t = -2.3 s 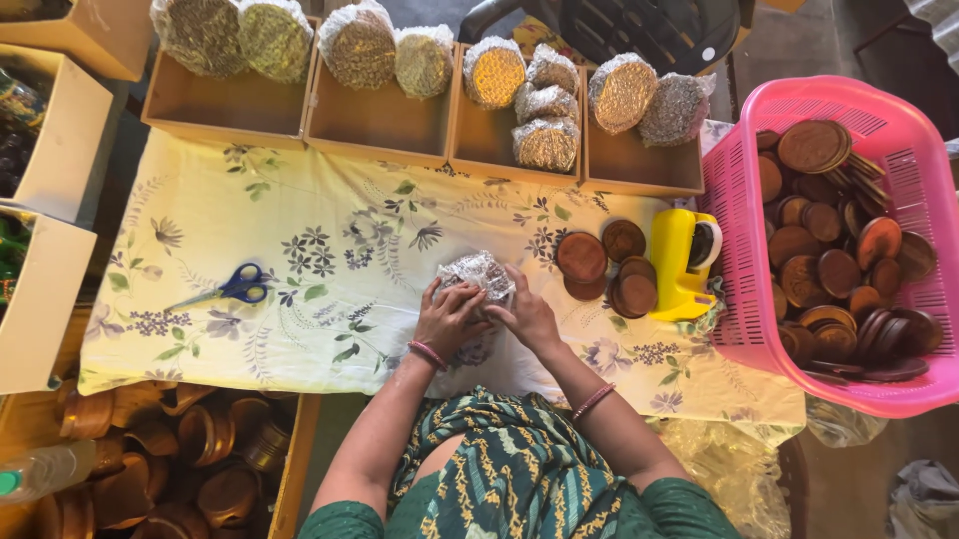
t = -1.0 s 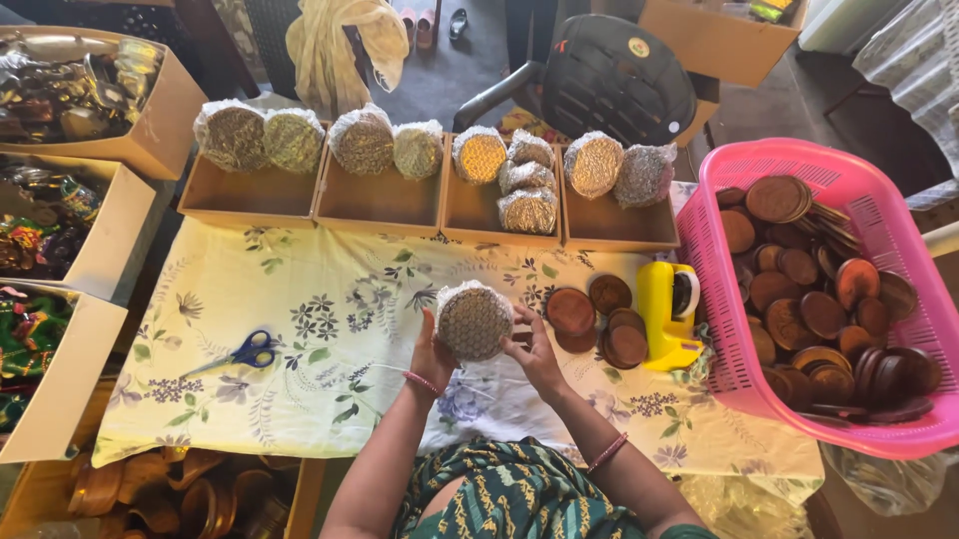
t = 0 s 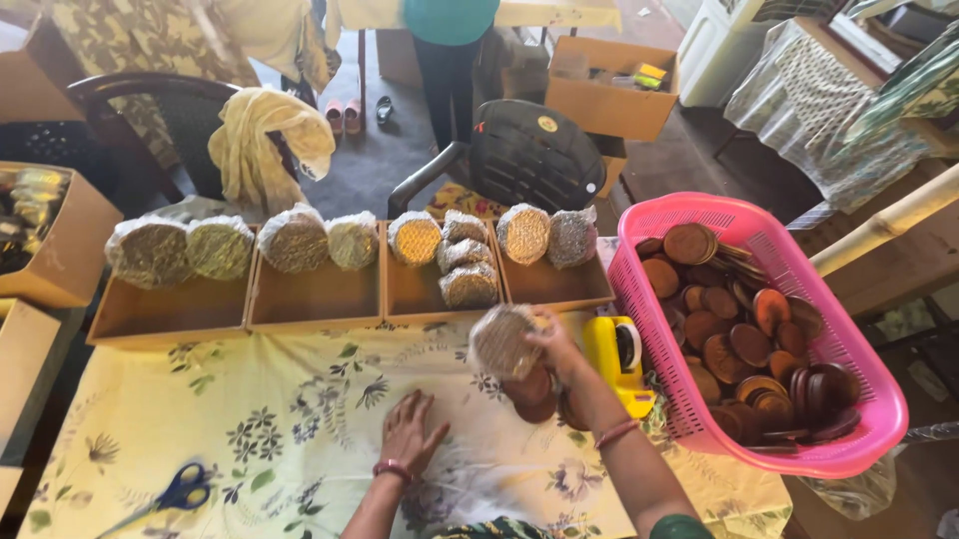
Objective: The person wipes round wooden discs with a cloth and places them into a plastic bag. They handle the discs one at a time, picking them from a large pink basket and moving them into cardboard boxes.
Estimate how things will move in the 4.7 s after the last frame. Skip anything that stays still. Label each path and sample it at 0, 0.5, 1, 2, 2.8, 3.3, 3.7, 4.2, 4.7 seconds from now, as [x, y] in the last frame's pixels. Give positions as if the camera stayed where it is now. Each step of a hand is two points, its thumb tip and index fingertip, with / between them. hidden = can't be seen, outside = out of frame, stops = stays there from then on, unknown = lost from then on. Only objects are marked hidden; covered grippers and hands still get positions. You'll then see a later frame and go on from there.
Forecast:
bubble-wrapped round bundle: [505, 343] [542, 279] [533, 280] [529, 261] [525, 259] [526, 260] [524, 258] stops
left hand: [446, 421]/[428, 393] [454, 434]/[436, 393] [454, 433]/[436, 396] [450, 431]/[436, 392] [448, 431]/[435, 392] [449, 430]/[437, 394] [448, 430]/[436, 392] [445, 431]/[433, 395] [452, 482]/[444, 445]
right hand: [525, 336]/[532, 312] [553, 263]/[558, 246] [537, 265]/[536, 251] [521, 286]/[551, 231] [513, 283]/[550, 225] [517, 288]/[551, 227] [518, 286]/[547, 226] [489, 360]/[497, 321] [545, 395]/[551, 368]

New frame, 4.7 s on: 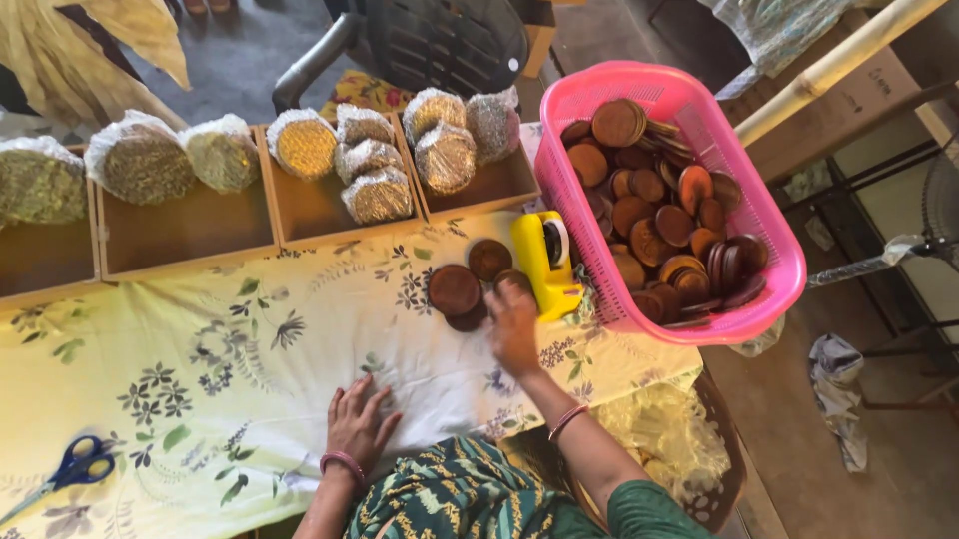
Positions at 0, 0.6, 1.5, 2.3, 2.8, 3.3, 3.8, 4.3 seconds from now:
small patterned wiping cloth: [584, 302] [493, 327] [353, 364] [340, 375] [372, 318] [295, 359] [338, 338] [351, 343]
thick round wooden disc: hidden hidden outside outside [351, 348] [347, 350] [331, 351] [339, 347]
left hand: [400, 418]/[386, 384] [230, 436]/[214, 427] outside outside [327, 337]/[331, 327] [280, 350]/[319, 338] [294, 345]/[321, 329] [294, 342]/[322, 331]
right hand: [486, 321]/[490, 293] [567, 324]/[575, 302] [372, 359]/[378, 349] [361, 369]/[332, 361] [387, 320]/[372, 303] [307, 407]/[298, 368] [324, 390]/[331, 334] [336, 394]/[346, 337]

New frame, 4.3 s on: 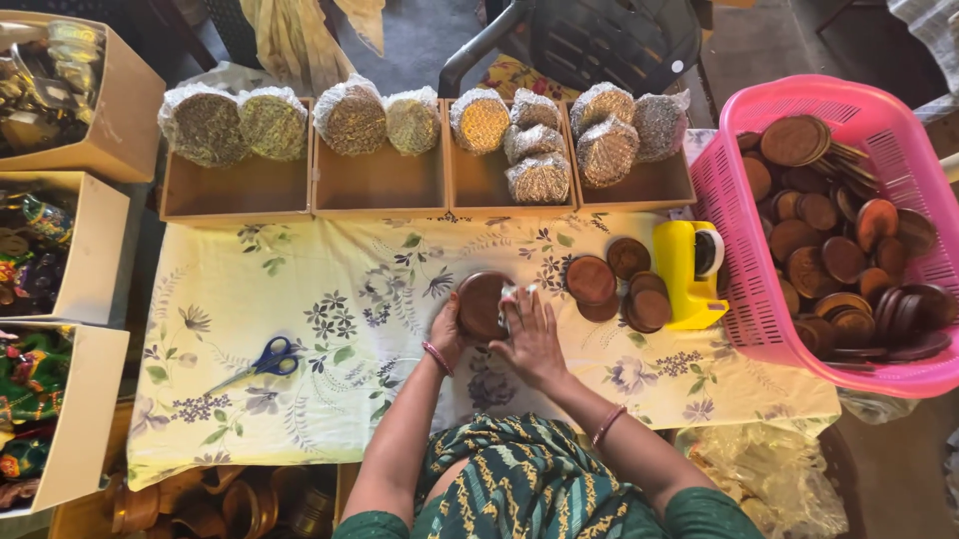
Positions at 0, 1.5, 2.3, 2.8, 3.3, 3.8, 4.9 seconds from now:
small patterned wiping cloth: [512, 302] [466, 308] [470, 298] [497, 276] [476, 302] [488, 298] [497, 310]
right hand: [488, 346]/[504, 296] [462, 362]/[460, 309] [465, 348]/[464, 298] [477, 319]/[484, 274] [476, 355]/[474, 306] [481, 343]/[479, 296] [491, 350]/[492, 321]

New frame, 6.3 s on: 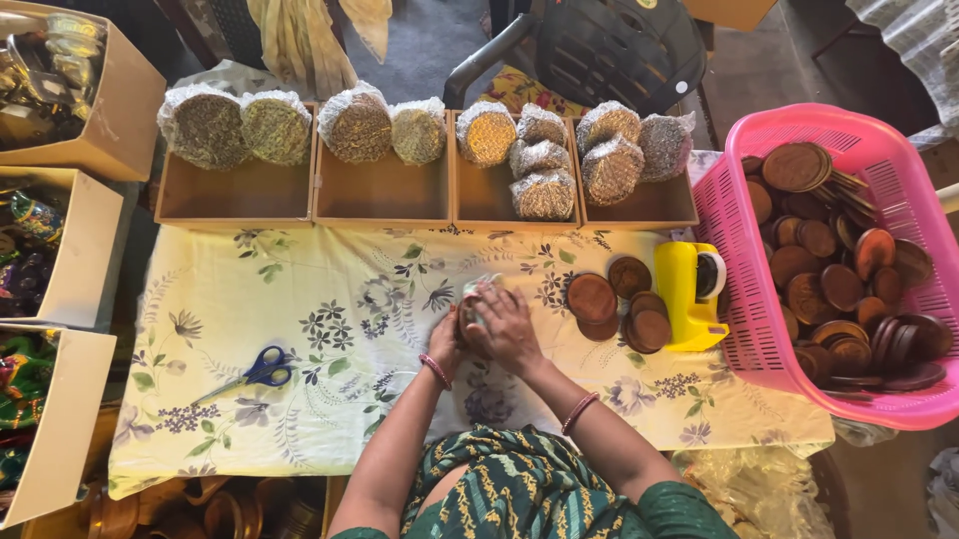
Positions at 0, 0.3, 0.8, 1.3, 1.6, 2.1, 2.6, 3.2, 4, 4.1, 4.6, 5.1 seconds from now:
small patterned wiping cloth: [479, 290] [477, 325] [499, 315] [508, 300] [472, 303] [518, 324] [512, 306] [472, 297] [462, 299] [476, 293] [495, 304] [471, 310]
right hand: [469, 328]/[473, 298] [471, 363]/[473, 330] [478, 360]/[489, 321] [488, 333]/[503, 296] [453, 356]/[458, 310] [492, 368]/[518, 316] [526, 341]/[506, 315] [467, 342]/[466, 298] [460, 342]/[459, 305] [467, 322]/[469, 292] [485, 348]/[490, 305] [460, 368]/[457, 325]

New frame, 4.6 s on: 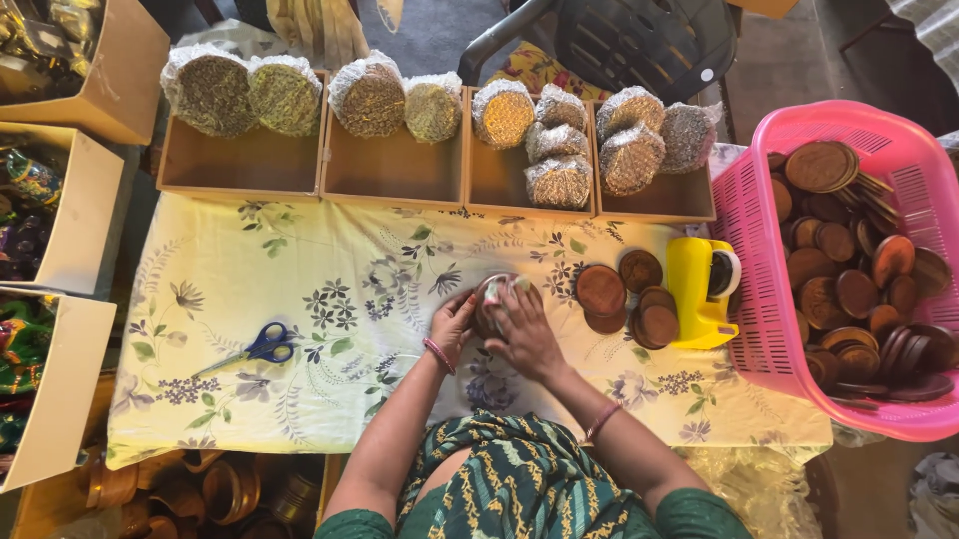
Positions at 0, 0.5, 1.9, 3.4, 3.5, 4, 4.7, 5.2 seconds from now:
small patterned wiping cloth: [499, 295] [474, 299] [501, 306] [525, 287] [512, 281] [507, 280] [503, 289] [591, 287]
left hand: [471, 297]/[475, 291] [443, 288]/[476, 293] [464, 290]/[473, 297] [471, 298]/[474, 291] stops
right hand: [486, 339]/[494, 296] [460, 359]/[459, 315] [502, 350]/[499, 327] [519, 309]/[522, 292] [502, 305]/[510, 281] [490, 310]/[501, 272] [498, 314]/[496, 291] [566, 302]/[563, 303]

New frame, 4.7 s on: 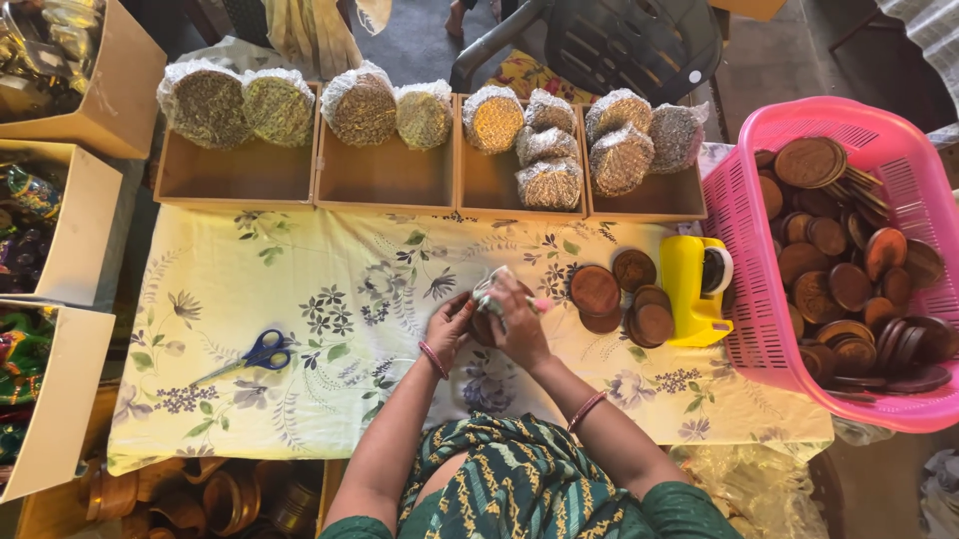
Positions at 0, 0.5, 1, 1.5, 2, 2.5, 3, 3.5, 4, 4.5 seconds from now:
small patterned wiping cloth: [498, 290] [585, 286] [497, 299] [499, 304] [500, 299] [493, 289] [513, 302] [503, 304] [490, 287] [483, 300]
right hand: [493, 315]/[491, 293] [561, 302]/[558, 303] [488, 318]/[472, 305] [483, 346]/[480, 326] [486, 335]/[482, 310] [486, 300]/[488, 274] [499, 333]/[497, 306] [489, 342]/[485, 314] [477, 306]/[487, 270] [464, 359]/[457, 318]

